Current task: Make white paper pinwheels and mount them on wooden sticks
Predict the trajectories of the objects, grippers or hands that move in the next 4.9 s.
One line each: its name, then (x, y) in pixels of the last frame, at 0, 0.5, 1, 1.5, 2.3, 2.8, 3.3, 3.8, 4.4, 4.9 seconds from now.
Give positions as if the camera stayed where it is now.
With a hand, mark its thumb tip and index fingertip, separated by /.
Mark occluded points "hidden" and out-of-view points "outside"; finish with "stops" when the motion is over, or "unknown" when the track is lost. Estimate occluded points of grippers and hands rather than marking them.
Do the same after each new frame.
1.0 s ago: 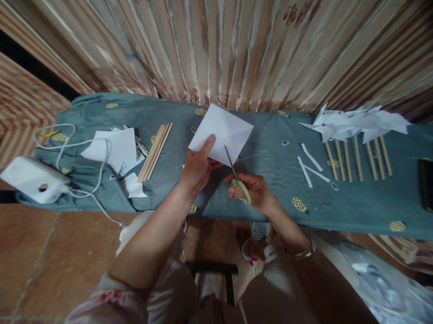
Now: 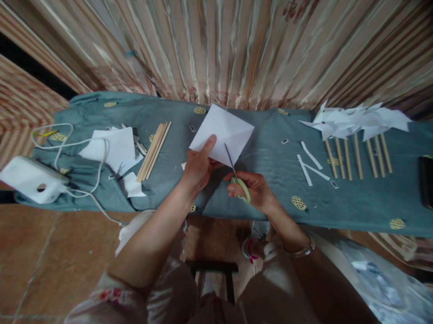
white paper square: (222, 135) (222, 135) (222, 135) (215, 132) (245, 164) (242, 149) (223, 131) (226, 133) stops
green-handled scissors: (235, 176) (235, 175) (236, 176) (255, 178) (276, 155) (273, 152) (251, 175) (244, 180) stops
left hand: (220, 135)/(217, 136) (219, 134)/(218, 137) (219, 135)/(218, 136) (213, 129)/(211, 130) (243, 150)/(243, 159) (253, 162)/(247, 158) (230, 144)/(225, 144) (232, 146)/(225, 151) stops
right hand: (224, 188)/(225, 183) (223, 189)/(226, 183) (224, 187)/(225, 184) (249, 186)/(241, 184) (256, 165)/(262, 157) (253, 155)/(261, 153) (245, 182)/(237, 179) (238, 192)/(235, 191) (235, 194)/(235, 192) (234, 196)/(235, 192)

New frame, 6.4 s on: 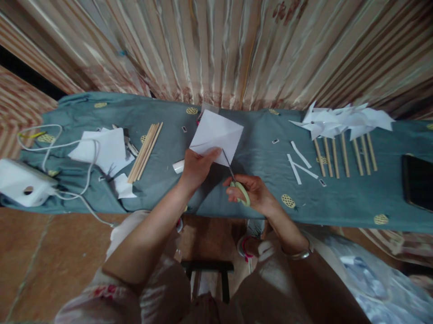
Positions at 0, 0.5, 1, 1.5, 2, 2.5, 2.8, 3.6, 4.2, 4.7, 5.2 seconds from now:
white paper square: (216, 137) (220, 138) (221, 140) (222, 140) (221, 139) (211, 128) (229, 140) (249, 157) (266, 140) (230, 144) (213, 134)
green-handled scissors: (233, 178) (234, 178) (235, 177) (235, 177) (235, 177) (239, 180) (277, 155) (288, 142) (308, 139) (265, 145) (235, 180)
left hand: (222, 149)/(218, 153) (225, 151)/(220, 152) (227, 153)/(222, 154) (227, 154)/(222, 155) (227, 153)/(220, 155) (218, 144)/(213, 144) (230, 153)/(224, 147) (240, 169)/(238, 166) (245, 169)/(241, 165) (223, 145)/(226, 141) (204, 136)/(211, 130)
right hand: (222, 193)/(226, 190) (223, 192)/(226, 188) (224, 189)/(226, 187) (223, 189)/(226, 187) (222, 188)/(226, 187) (231, 191)/(231, 189) (262, 160)/(259, 157) (265, 144)/(270, 142) (279, 140)/(289, 138) (246, 143)/(250, 144) (225, 189)/(225, 186)

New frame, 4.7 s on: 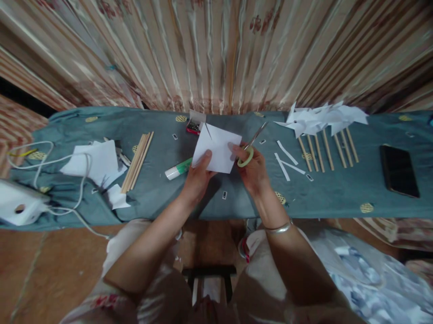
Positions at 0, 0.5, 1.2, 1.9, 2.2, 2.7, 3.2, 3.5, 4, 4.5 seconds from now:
white paper square: (217, 148) (201, 141) (203, 142) (203, 142) (203, 142) (205, 145) stops
green-handled scissors: (249, 147) (224, 182) (224, 182) (224, 181) stops
left hand: (211, 150)/(214, 146) (192, 142)/(199, 136) (196, 143)/(202, 142) (196, 144)/(201, 140) (195, 144)/(200, 141) (199, 145)/(204, 142) stops
right hand: (232, 146)/(236, 147) (214, 192)/(216, 188) (214, 191)/(218, 192) (214, 194)/(218, 190) (214, 194)/(217, 190) (213, 193)/(218, 190) stops

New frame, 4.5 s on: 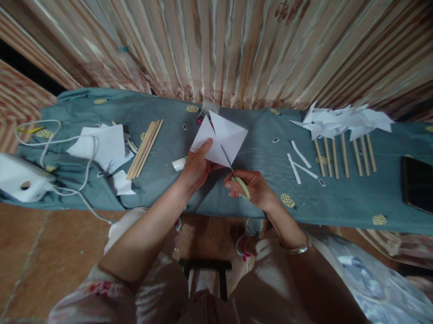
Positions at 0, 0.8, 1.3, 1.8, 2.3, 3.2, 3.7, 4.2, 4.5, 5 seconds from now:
white paper square: (219, 139) (218, 139) (210, 133) (228, 151) (236, 165) (230, 148) (215, 134) (217, 134) stops
green-handled scissors: (233, 174) (233, 174) (243, 180) (273, 156) (271, 157) (265, 154) (248, 165) (242, 176) stops
left hand: (215, 138)/(217, 136) (214, 137)/(217, 135) (205, 132)/(208, 126) (223, 147)/(223, 145) (234, 159)/(233, 157) (244, 162)/(240, 157) (226, 148)/(220, 146) (226, 149)/(220, 148) (226, 150)/(219, 153) (227, 150)/(218, 156)
right hand: (221, 186)/(227, 187) (220, 186)/(226, 187) (234, 191)/(237, 193) (260, 156)/(258, 164) (254, 164)/(255, 160) (245, 155)/(253, 153) (236, 166)/(234, 169) (233, 182)/(231, 188) stops

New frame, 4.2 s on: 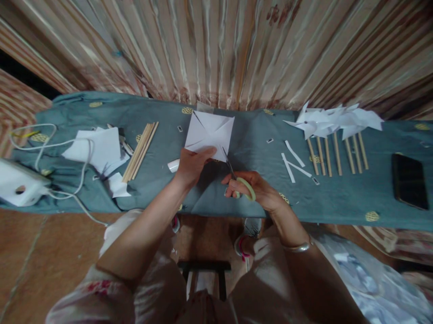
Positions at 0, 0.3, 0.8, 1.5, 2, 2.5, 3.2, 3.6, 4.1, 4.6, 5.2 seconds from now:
white paper square: (210, 135) (211, 137) (212, 137) (211, 137) (212, 136) (214, 137) (216, 139) (218, 141) (218, 141) (217, 141) (218, 145)
green-handled scissors: (235, 176) (233, 177) (233, 177) (231, 178) (231, 178) (231, 177) (232, 176) (232, 176) (232, 176) (232, 177) (266, 183)
left hand: (219, 150)/(214, 149) (219, 150)/(213, 154) (220, 150)/(212, 157) (220, 151)/(213, 153) (220, 151)/(214, 152) (221, 152)/(214, 153) (222, 154)/(217, 155) (223, 156)/(218, 155) (224, 156)/(219, 152) (224, 156)/(218, 153) (227, 159)/(221, 154)
right hand: (226, 183)/(225, 188) (225, 182)/(225, 188) (226, 182)/(226, 189) (224, 183)/(226, 188) (224, 184)/(224, 188) (223, 184)/(224, 187) (222, 188)/(226, 187) (222, 188)/(227, 185) (221, 188)/(227, 186) (222, 187)/(228, 188) (250, 188)/(257, 186)

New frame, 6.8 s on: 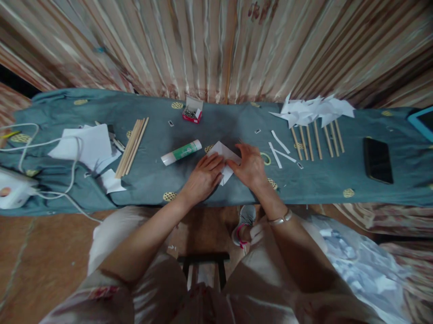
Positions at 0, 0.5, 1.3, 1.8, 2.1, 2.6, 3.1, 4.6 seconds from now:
green and white glue stick: (185, 150) (185, 150) (185, 150) (185, 150) (185, 150) (205, 145) (229, 142) (219, 141)
white glue stick cap: (167, 159) (167, 159) (167, 159) (169, 159) (170, 159) (189, 162) (188, 164) (176, 154)
left hand: (222, 175)/(227, 164) (222, 175)/(227, 166) (224, 183)/(226, 165) (195, 158)/(194, 139) (179, 161)/(180, 150) (201, 159)/(202, 162) (201, 160)/(200, 159) (219, 160)/(214, 149)
right hand: (230, 158)/(235, 146) (241, 158)/(240, 146) (225, 180)/(231, 158) (235, 158)/(236, 148) (229, 157)/(230, 149) (214, 156)/(215, 155) (232, 136)/(231, 147) (222, 145)/(222, 146)

